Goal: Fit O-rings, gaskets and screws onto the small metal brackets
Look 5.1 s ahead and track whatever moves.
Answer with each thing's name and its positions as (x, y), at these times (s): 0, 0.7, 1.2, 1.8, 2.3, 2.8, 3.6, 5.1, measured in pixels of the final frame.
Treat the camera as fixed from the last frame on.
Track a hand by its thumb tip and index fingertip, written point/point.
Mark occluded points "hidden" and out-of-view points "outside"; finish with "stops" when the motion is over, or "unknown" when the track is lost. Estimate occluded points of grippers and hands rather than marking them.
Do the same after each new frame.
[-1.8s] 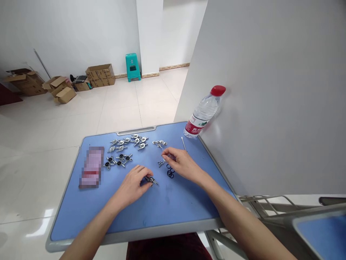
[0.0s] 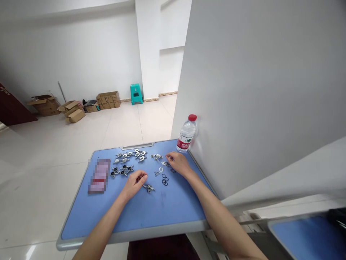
silver oval gasket: hidden hidden hidden (169, 165) (155, 186) (153, 188) stops
left hand: (147, 175)/(147, 178) (144, 174)/(145, 179) (145, 173)/(146, 177) (145, 175)/(145, 179) (146, 180)/(147, 183) (148, 182)/(149, 186) (148, 188)/(150, 185) (150, 189)/(150, 188)
right hand: (168, 157)/(165, 158) (168, 159)/(168, 160) (174, 161)/(174, 161) (171, 163)/(171, 164) (159, 186)/(157, 188) (159, 186)/(155, 191) (156, 183)/(155, 185) (159, 189)/(157, 191)

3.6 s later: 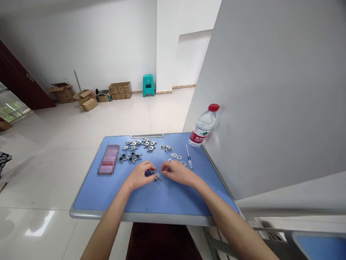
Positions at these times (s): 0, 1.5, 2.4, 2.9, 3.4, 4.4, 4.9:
tiny screw: hidden hidden hidden hidden hidden (161, 177) (162, 185)
right hand: (164, 172)/(162, 174) (166, 178)/(164, 181) (176, 163)/(175, 165) (177, 163)/(175, 166) (174, 163)/(169, 164) (168, 175)/(164, 179) (172, 176)/(167, 179)

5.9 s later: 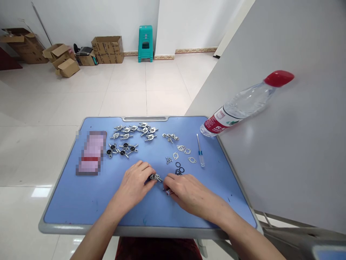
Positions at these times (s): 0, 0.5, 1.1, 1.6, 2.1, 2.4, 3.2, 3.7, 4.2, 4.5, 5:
small screwdriver with purple handle: (169, 192) (166, 196) hidden hidden (166, 190) (169, 188) (183, 165) (181, 157) (179, 166) (175, 169) (173, 170)
right hand: (177, 186)/(171, 192) (174, 189)/(171, 196) (162, 175)/(158, 177) (166, 176)/(163, 184) (170, 178)/(163, 183) (169, 177)/(162, 183) (174, 162)/(172, 174) (180, 157)/(174, 150) (175, 168)/(175, 170) (173, 173)/(171, 174) (172, 172)/(169, 176)

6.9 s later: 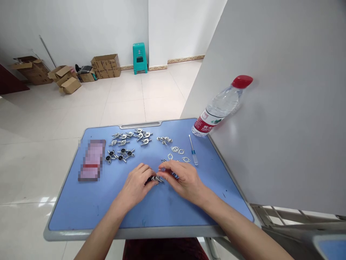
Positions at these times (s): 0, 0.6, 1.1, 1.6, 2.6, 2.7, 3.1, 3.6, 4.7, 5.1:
small screwdriver with purple handle: (162, 170) (167, 169) (173, 154) hidden hidden hidden hidden hidden hidden hidden
left hand: (159, 179)/(154, 182) (156, 181)/(154, 173) (146, 178)/(153, 171) (157, 181)/(159, 179) (154, 178)/(157, 180) (155, 179)/(157, 179) (157, 178)/(158, 181) (157, 180)/(158, 184) stops
right hand: (159, 172)/(158, 172) (168, 162)/(165, 165) (179, 149)/(171, 148) (176, 154)/(171, 157) (166, 180)/(167, 184) (165, 180)/(168, 184) (165, 180)/(169, 185) (167, 180)/(170, 185) (171, 161)/(169, 165) (169, 163)/(167, 166)

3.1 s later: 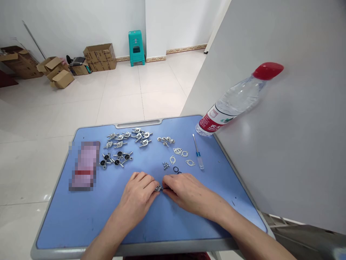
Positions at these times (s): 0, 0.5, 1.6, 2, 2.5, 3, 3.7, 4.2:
small screwdriver with purple handle: hidden hidden hidden hidden hidden hidden (179, 168) (171, 177)
right hand: (167, 187)/(171, 193) (169, 188)/(173, 194) (173, 165)/(171, 169) (172, 168)/(169, 171) (164, 183)/(160, 187) (166, 186)/(159, 190) (173, 165)/(173, 179) (163, 178)/(162, 185)

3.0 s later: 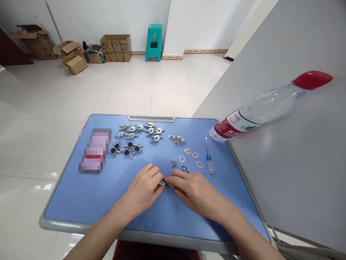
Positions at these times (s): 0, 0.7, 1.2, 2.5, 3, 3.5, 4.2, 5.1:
small screwdriver with purple handle: hidden (193, 165) (184, 173) (172, 176) (171, 177) (170, 180) (176, 180) (177, 178)
right hand: (174, 182)/(166, 184) (189, 161)/(185, 175) (177, 173)/(173, 179) (175, 177)/(163, 170) (176, 180)/(164, 172) (175, 181)/(167, 174) (170, 180)/(171, 180) (178, 178)/(169, 173)

